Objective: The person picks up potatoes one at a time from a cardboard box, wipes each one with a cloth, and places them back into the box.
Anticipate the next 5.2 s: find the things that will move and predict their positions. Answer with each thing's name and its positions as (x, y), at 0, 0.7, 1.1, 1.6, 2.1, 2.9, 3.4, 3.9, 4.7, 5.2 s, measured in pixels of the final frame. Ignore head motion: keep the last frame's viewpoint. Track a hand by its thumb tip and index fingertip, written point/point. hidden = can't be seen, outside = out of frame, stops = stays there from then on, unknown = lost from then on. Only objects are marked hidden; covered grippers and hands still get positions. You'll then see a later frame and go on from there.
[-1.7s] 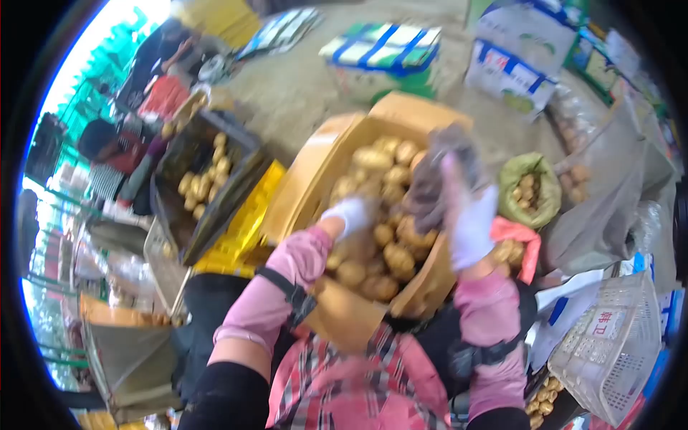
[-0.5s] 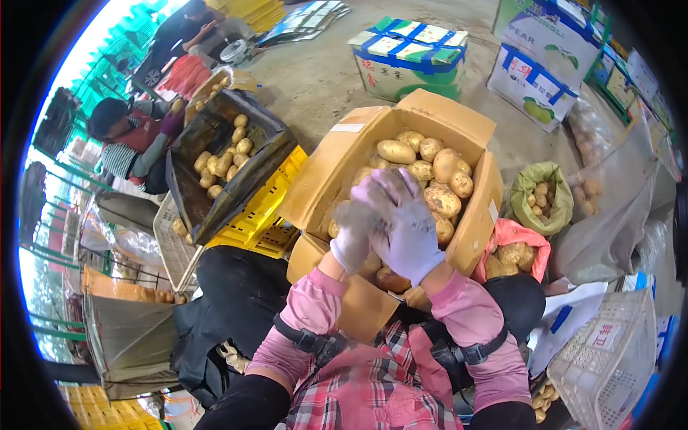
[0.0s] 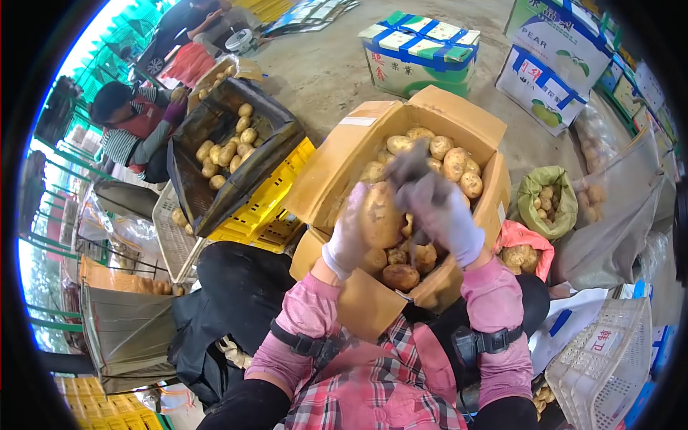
gray wiping cloth: (412, 177) (419, 182) (417, 196) (466, 176) (507, 164) (488, 170) (447, 196) (378, 222) (412, 208) (438, 186)
large tan potato: (381, 215) (399, 232) (384, 221) (233, 134) hidden hidden hidden hidden hidden hidden
smooth oval potato: hidden hidden hidden hidden hidden (411, 189) (409, 202) (399, 212) (384, 228) (403, 225)
left hand: (359, 191)/(388, 189) (404, 216)/(408, 200) (368, 200)/(397, 197) (216, 143)/(254, 129) (414, 233)/(418, 220) (404, 190)/(408, 176) (403, 209)/(398, 183) (350, 201)/(382, 195) (402, 233)/(395, 201) (391, 218)/(404, 205)
right hand: (407, 191)/(398, 167) (408, 195)/(416, 192) (404, 195)/(403, 182) (470, 162)/(472, 149) (496, 155)/(493, 152) (473, 163)/(470, 152) (436, 172)/(432, 165) (369, 237)/(365, 203) (388, 226)/(390, 196) (420, 182)/(421, 164)

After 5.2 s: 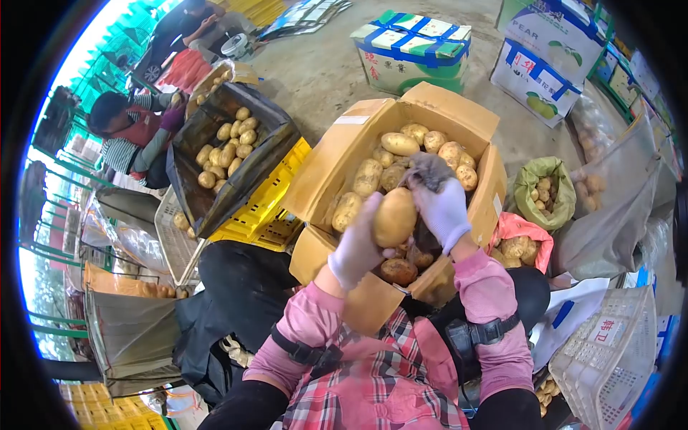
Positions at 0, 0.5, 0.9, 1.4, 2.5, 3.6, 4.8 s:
gray wiping cloth: (428, 177) (414, 183) (471, 163) (475, 161) (418, 193) (444, 172) (416, 179)
smooth oval potato: (394, 217) (326, 212) hidden hidden hidden hidden hidden
left hand: (381, 210)/(396, 199) (301, 192)/(331, 186) (336, 162)/(350, 167) (410, 253)/(404, 232) (363, 202)/(364, 187) (301, 162)/(316, 164) (358, 193)/(383, 205)
right hand: (410, 175)/(411, 157) (401, 192)/(393, 173) (473, 142)/(468, 140) (477, 143)/(472, 138) (398, 189)/(397, 170) (422, 166)/(426, 143) (405, 187)/(416, 164)

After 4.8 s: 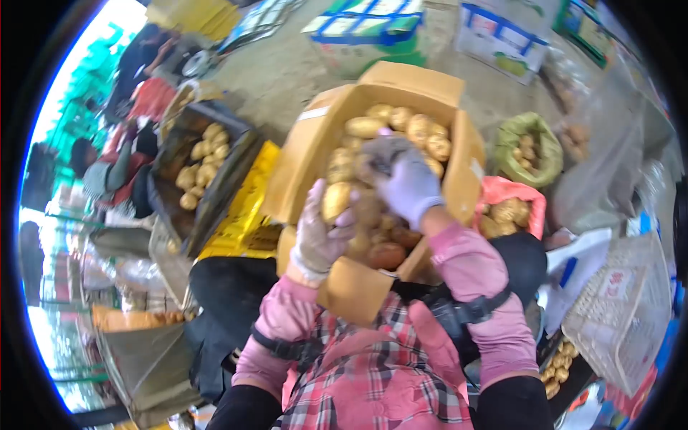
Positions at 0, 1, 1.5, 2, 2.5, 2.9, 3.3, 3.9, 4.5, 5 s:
gray wiping cloth: (382, 159) (388, 190) stops
small yellow potato: (338, 201) (393, 145) hidden hidden hidden hidden hidden hidden hidden hidden
reddish brown potato: hidden hidden hidden (413, 133) (396, 127) (401, 121) (410, 187) (514, 130) (363, 169) (409, 247)
small yellow potato: hidden hidden hidden hidden hidden hidden (358, 173) (539, 131) hidden hidden
left hand: (320, 185)/(346, 192) (352, 182)/(366, 180) (336, 203)/(333, 196) (347, 220)/(336, 215) (376, 233)/(390, 224) (377, 241)/(386, 234) (338, 166)/(361, 177) (358, 176)/(376, 186) (348, 180)/(360, 155) (386, 264)/(388, 219)
right hand: (364, 169)/(374, 143) (401, 132)/(392, 125) (482, 95)/(483, 89) (400, 130)/(403, 117) (394, 124)/(392, 107) (406, 126)/(398, 99) (379, 165)/(369, 152) (530, 110)/(515, 112) (385, 157)/(373, 128) (404, 276)/(417, 214)

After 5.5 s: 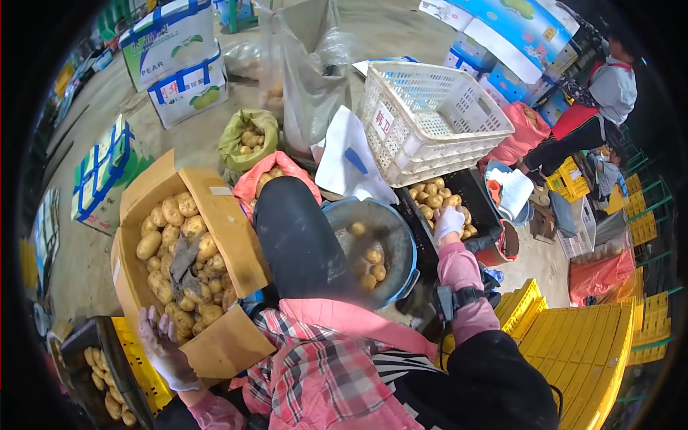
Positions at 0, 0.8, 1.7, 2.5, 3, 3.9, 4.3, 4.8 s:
gray wiping cloth: (186, 264) (182, 253) (175, 205) (189, 231) (189, 231) (171, 222) (155, 240) (155, 240)
large round potato: hidden hidden hidden hidden hidden (162, 277) (152, 298) (159, 297)
left hand: (144, 326)/(145, 310) (180, 270)/(170, 260) (170, 287)/(177, 294) (173, 305)/(189, 304) (152, 320)/(156, 309) (157, 268)/(164, 266) (165, 301)/(143, 295) (179, 298)/(138, 292)
right hand: (444, 199)/(450, 195) (177, 251)/(159, 225) (166, 206)/(159, 188) (390, 167)/(388, 169) (214, 182)/(208, 165) (168, 246)/(158, 228) (147, 297)/(138, 279) (148, 274)/(149, 283)

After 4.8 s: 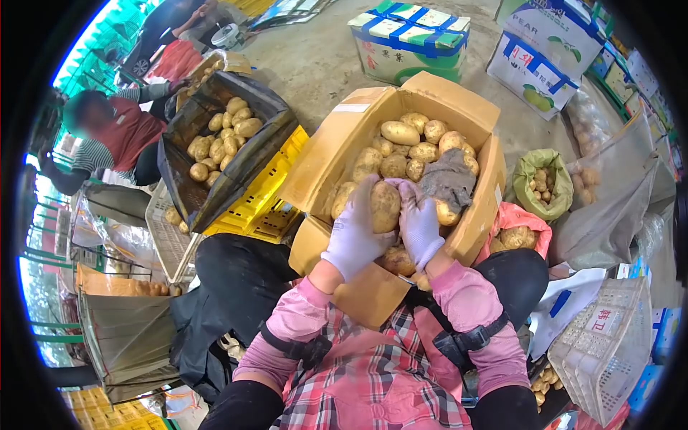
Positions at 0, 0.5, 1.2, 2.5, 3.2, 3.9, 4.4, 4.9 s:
gray wiping cloth: (447, 180) (447, 180) (397, 167) (392, 171) (503, 153) (457, 152) (508, 155) (498, 152)
large round potato: (382, 206) (360, 198) (349, 190) (358, 202) hidden hidden hidden hidden
long pale potato: (400, 133) (400, 133) (400, 133) (400, 133) (408, 134) (371, 149) (222, 138) hidden
left hand: (394, 232)/(371, 176) (373, 224)/(365, 182) (362, 209)/(345, 172) (325, 180)/(363, 181) (405, 138)/(405, 120) (366, 125)/(416, 145) (258, 109)/(282, 108) (380, 175)/(377, 143)
right hand: (402, 182)/(387, 183) (481, 108)/(470, 105) (405, 169)/(399, 152) (407, 157)/(398, 158) (517, 137)/(521, 127) (465, 140)/(465, 123) (532, 139)/(526, 123) (511, 138)/(513, 127)

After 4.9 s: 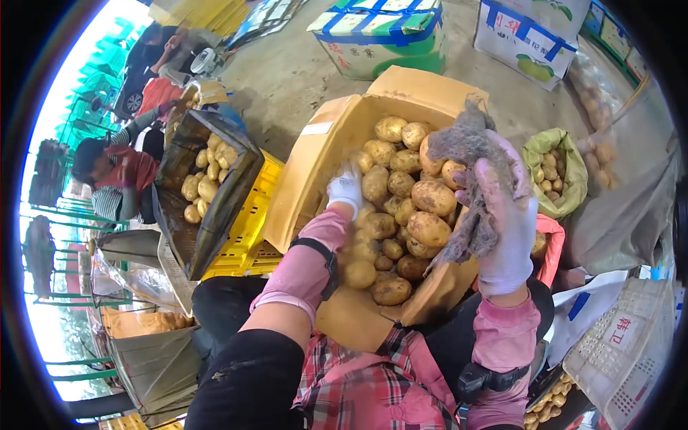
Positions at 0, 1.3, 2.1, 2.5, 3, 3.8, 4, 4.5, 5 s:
gray wiping cloth: (470, 177) (347, 227) (350, 231) (342, 222) (315, 296) (407, 226) (518, 195) (487, 194) (378, 221)
large mottled potato: hidden (322, 226) (324, 242) (325, 250) (297, 226) (167, 204) hidden hidden hidden
speckled yellow potato: (331, 229) (331, 229) (331, 229) (331, 229) (331, 229) (331, 229) (331, 229) (369, 189) (347, 224)
left hand: (359, 197)/(351, 162) (294, 226)/(314, 200) (292, 249)/(326, 226) (342, 274)/(300, 239) (259, 226)/(286, 205) (163, 217)/(179, 193) (307, 177)/(319, 175) (360, 188)/(368, 182) (298, 223)/(342, 210)
right hand: (481, 163)/(487, 139) (350, 260)/(354, 213) (354, 224)/(358, 191) (341, 229)/(343, 201) (326, 302)/(329, 297) (443, 210)/(438, 189) (564, 184)/(556, 151) (510, 169)/(514, 146) (387, 214)/(374, 192)

